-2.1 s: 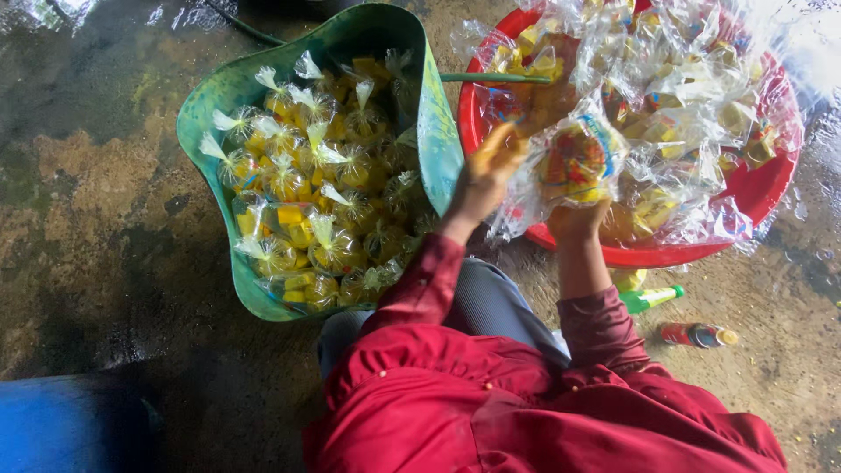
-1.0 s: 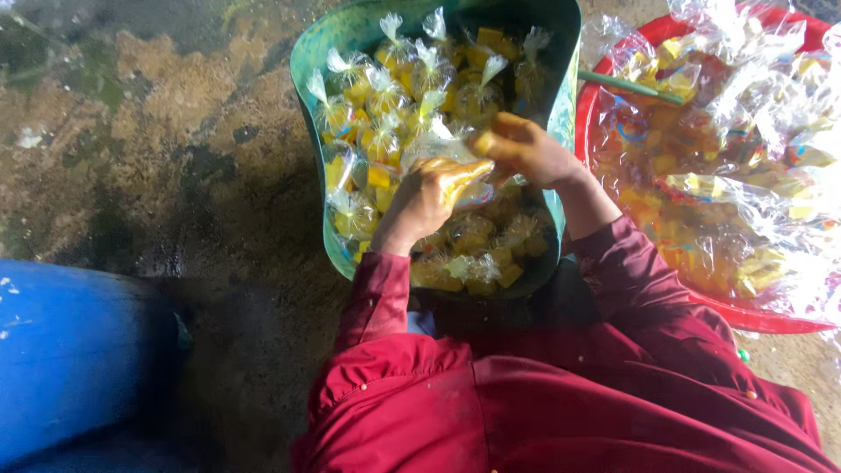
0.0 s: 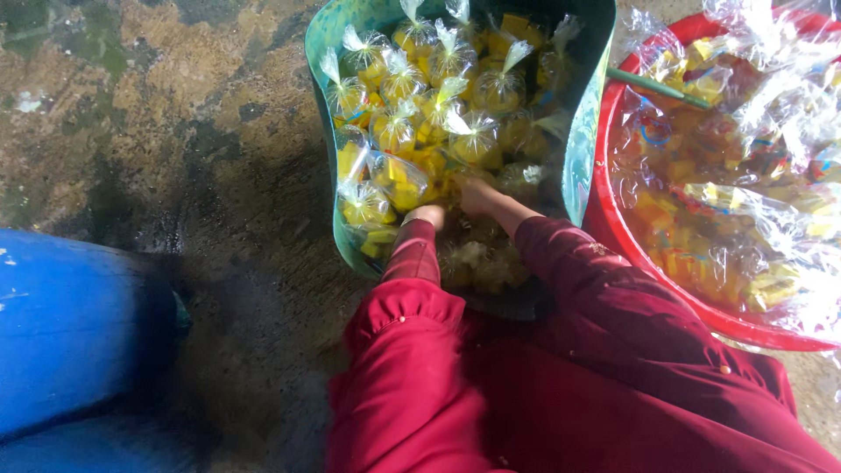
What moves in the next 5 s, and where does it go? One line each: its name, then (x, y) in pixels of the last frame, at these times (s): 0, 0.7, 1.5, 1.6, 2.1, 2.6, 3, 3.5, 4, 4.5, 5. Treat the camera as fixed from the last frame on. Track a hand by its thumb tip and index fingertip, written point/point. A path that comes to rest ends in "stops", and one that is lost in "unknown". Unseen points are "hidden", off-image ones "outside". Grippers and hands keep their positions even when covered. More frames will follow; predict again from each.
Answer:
clear plastic bag of yellow cubes: (447, 197) (462, 183) (466, 175) (468, 182) (470, 180) (478, 184) (480, 174) (613, 183) (484, 192) (460, 188) (462, 199)
left hand: (440, 220)/(441, 219) (435, 191)/(437, 193) (465, 179)/(434, 109) (489, 182)/(469, 133) (484, 149)/(485, 139) (487, 169)/(483, 156) (491, 148)/(486, 147) (543, 106)/(550, 102) (463, 117)/(464, 118) (449, 144)/(444, 132) (458, 164)/(452, 166)
right hand: (449, 197)/(437, 166) (498, 185)/(470, 156) (461, 149)/(466, 143) (453, 155)/(455, 147) (510, 145)/(496, 137) (531, 115)/(547, 145) (535, 128)/(543, 144) (538, 159)/(527, 147) (507, 151)/(492, 118) (447, 158)/(455, 145) (451, 176)/(449, 162)

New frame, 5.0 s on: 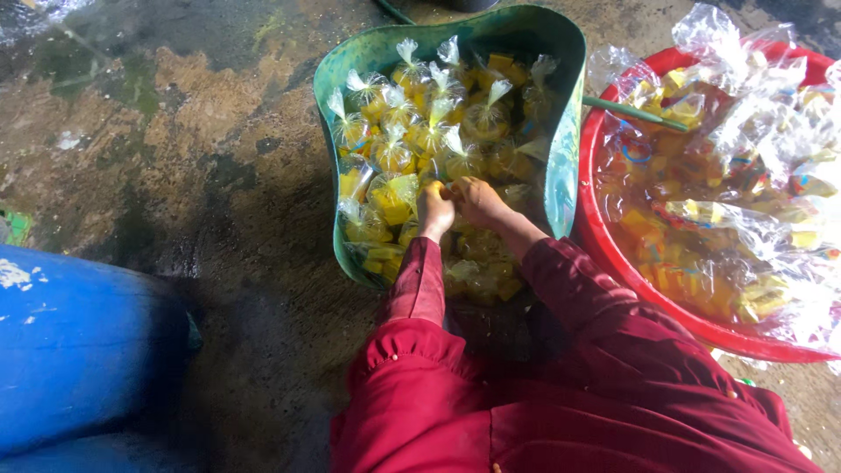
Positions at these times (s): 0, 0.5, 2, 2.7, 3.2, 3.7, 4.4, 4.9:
clear plastic bag of yellow cubes: (460, 221) (465, 223) (464, 222) (466, 221) (444, 143) (414, 126) (414, 126) hidden
printed plastic bag of yellow cubes: (712, 215) (712, 215) (712, 215) (712, 215) (712, 215) (712, 215) (719, 214) (677, 244)
pair of tied bags of yellow cubes: hidden hidden hidden hidden hidden hidden (487, 223) (462, 171)
left hand: (456, 189)/(450, 191) (455, 191)/(452, 181) (456, 191)/(458, 180) (460, 194)/(451, 180) (417, 94)/(416, 98) (421, 187)/(420, 171) (506, 214)/(503, 197) (436, 124)/(436, 125)
right hand: (448, 200)/(446, 187) (457, 190)/(454, 183) (450, 191)/(449, 205) (453, 190)/(448, 188) (535, 145)/(526, 159) (734, 242)/(730, 238) (748, 193)/(747, 182) (659, 252)/(682, 222)

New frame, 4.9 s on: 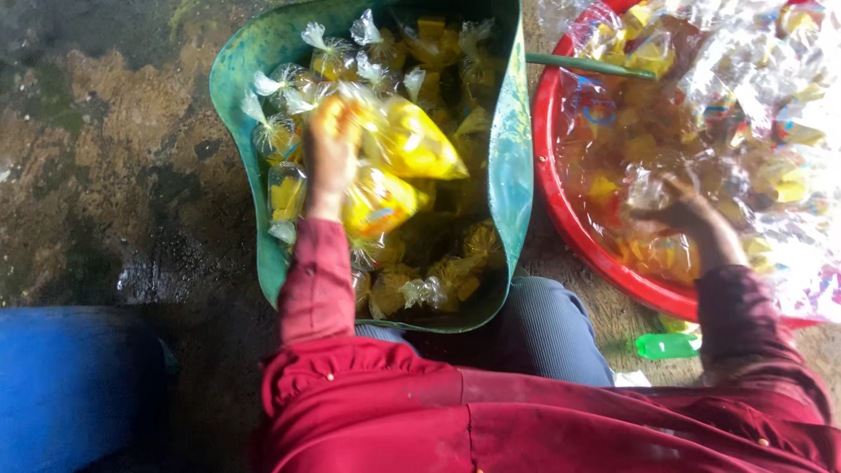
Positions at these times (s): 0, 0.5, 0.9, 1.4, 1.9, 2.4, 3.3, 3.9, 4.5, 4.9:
printed plastic bag of yellow cubes: (650, 204) (623, 204) (647, 199) (658, 183) (531, 180) (465, 214) (593, 213) (635, 196) (537, 164) (518, 159)
pair of tied bags of yellow cubes: (394, 164) (315, 140) (313, 163) stops
left hand: (357, 112)/(360, 111) (278, 127)/(249, 104) (405, 160)/(398, 145) (635, 265)/(650, 252) (475, 177)/(528, 148) (417, 221)/(440, 191) (573, 189)/(589, 187) (551, 208)/(550, 189) (485, 169)/(528, 145) (455, 161)/(504, 137)
right hand: (633, 213)/(656, 175) (585, 231)/(607, 190) (687, 192)/(699, 161) (753, 90)/(739, 88) (819, 176)/(794, 135) (617, 223)/(611, 217) (643, 196)/(600, 162) (664, 178)/(628, 178) (665, 172)/(657, 158) (697, 181)/(692, 178)

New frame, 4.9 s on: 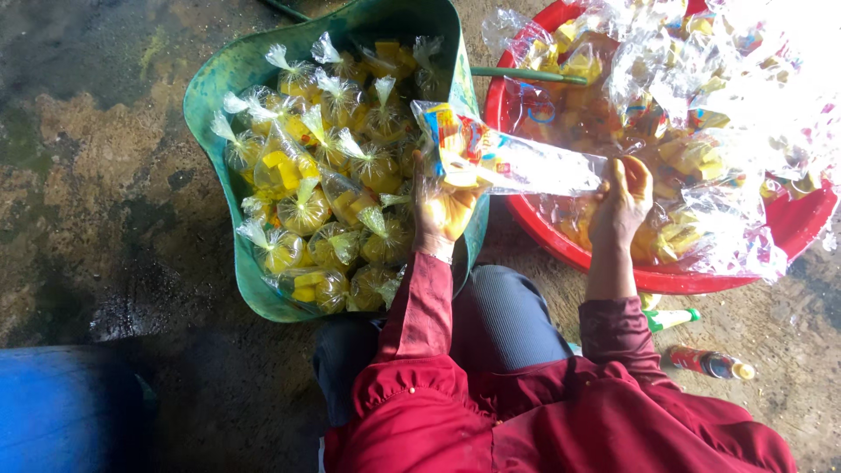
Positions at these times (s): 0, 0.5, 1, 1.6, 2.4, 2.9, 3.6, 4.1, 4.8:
printed plastic bag of yellow cubes: (467, 151) (390, 125) (366, 194) (356, 194) (353, 217) (371, 222) (353, 183) (358, 187) (370, 186)
left hand: (413, 158)/(453, 135) (323, 142)/(357, 119) (346, 188)/(341, 162) (329, 188)/(328, 167) (332, 208)/(333, 190) (353, 221)/(352, 218) (317, 156)/(313, 145) (369, 159)/(338, 126) (378, 163)/(375, 153)
right hand: (620, 161)/(618, 161) (501, 53)/(496, 45) (366, 188)/(356, 169) (372, 174)/(360, 172) (359, 213)/(340, 176) (388, 228)/(368, 206) (343, 172)/(333, 138) (326, 159)/(329, 150) (406, 150)/(398, 146)

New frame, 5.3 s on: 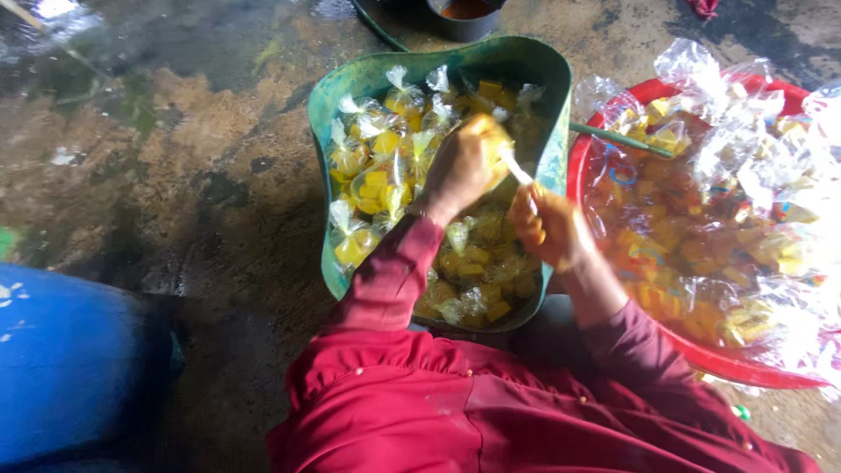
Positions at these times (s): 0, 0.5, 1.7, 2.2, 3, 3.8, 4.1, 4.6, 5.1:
printed plastic bag of yellow cubes: (484, 158) (514, 244) (462, 236) (461, 234) (457, 235) (451, 227) (450, 228) (446, 230) (425, 231)
left hand: (504, 160)/(505, 152) (481, 165)/(486, 162) (453, 199)/(449, 197) (451, 208)/(451, 197) (454, 205)/(451, 186) (447, 216)/(454, 210) (448, 222)/(457, 222) (437, 217)/(442, 208) (424, 227)/(418, 221)
right hand: (534, 187)/(530, 200) (500, 196)/(495, 183) (450, 207)/(450, 199) (459, 206)/(460, 192) (463, 199)/(460, 190) (440, 218)/(442, 228) (443, 217)/(437, 219) (440, 215)/(436, 223) (674, 228)/(690, 205)

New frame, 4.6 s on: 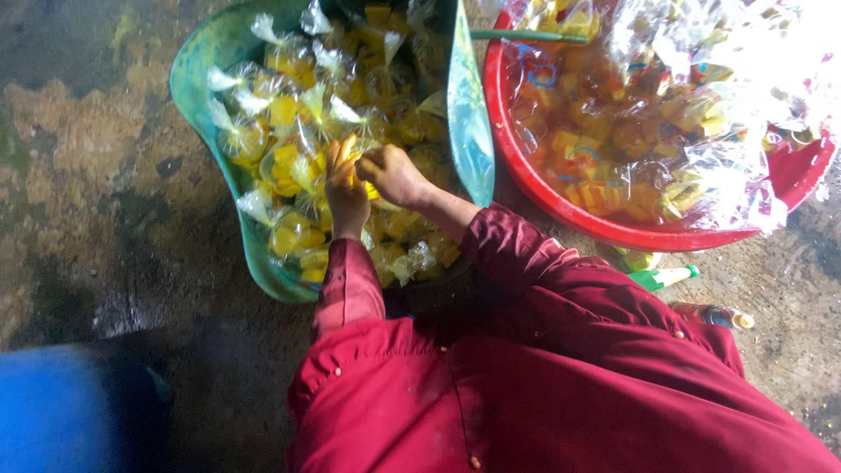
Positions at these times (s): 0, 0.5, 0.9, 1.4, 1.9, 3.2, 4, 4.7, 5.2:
printed plastic bag of yellow cubes: hidden hidden (587, 167) (590, 127) (543, 49) (429, 179) (563, 134) (579, 104) (391, 103)
left hand: (358, 166)/(361, 155) (351, 179)/(344, 174) (357, 183)/(347, 177) (365, 159)/(350, 148) (558, 161)/(571, 143) (385, 182)/(415, 159) (509, 122)/(517, 110) (430, 125)/(450, 122) (399, 93)/(417, 74)
right hand: (355, 164)/(356, 173) (596, 107)/(606, 78) (582, 147)/(578, 142) (611, 79)/(606, 76) outside (541, 165)/(530, 162) (593, 126)/(560, 110) (632, 74)/(579, 59) (436, 45)/(421, 42)

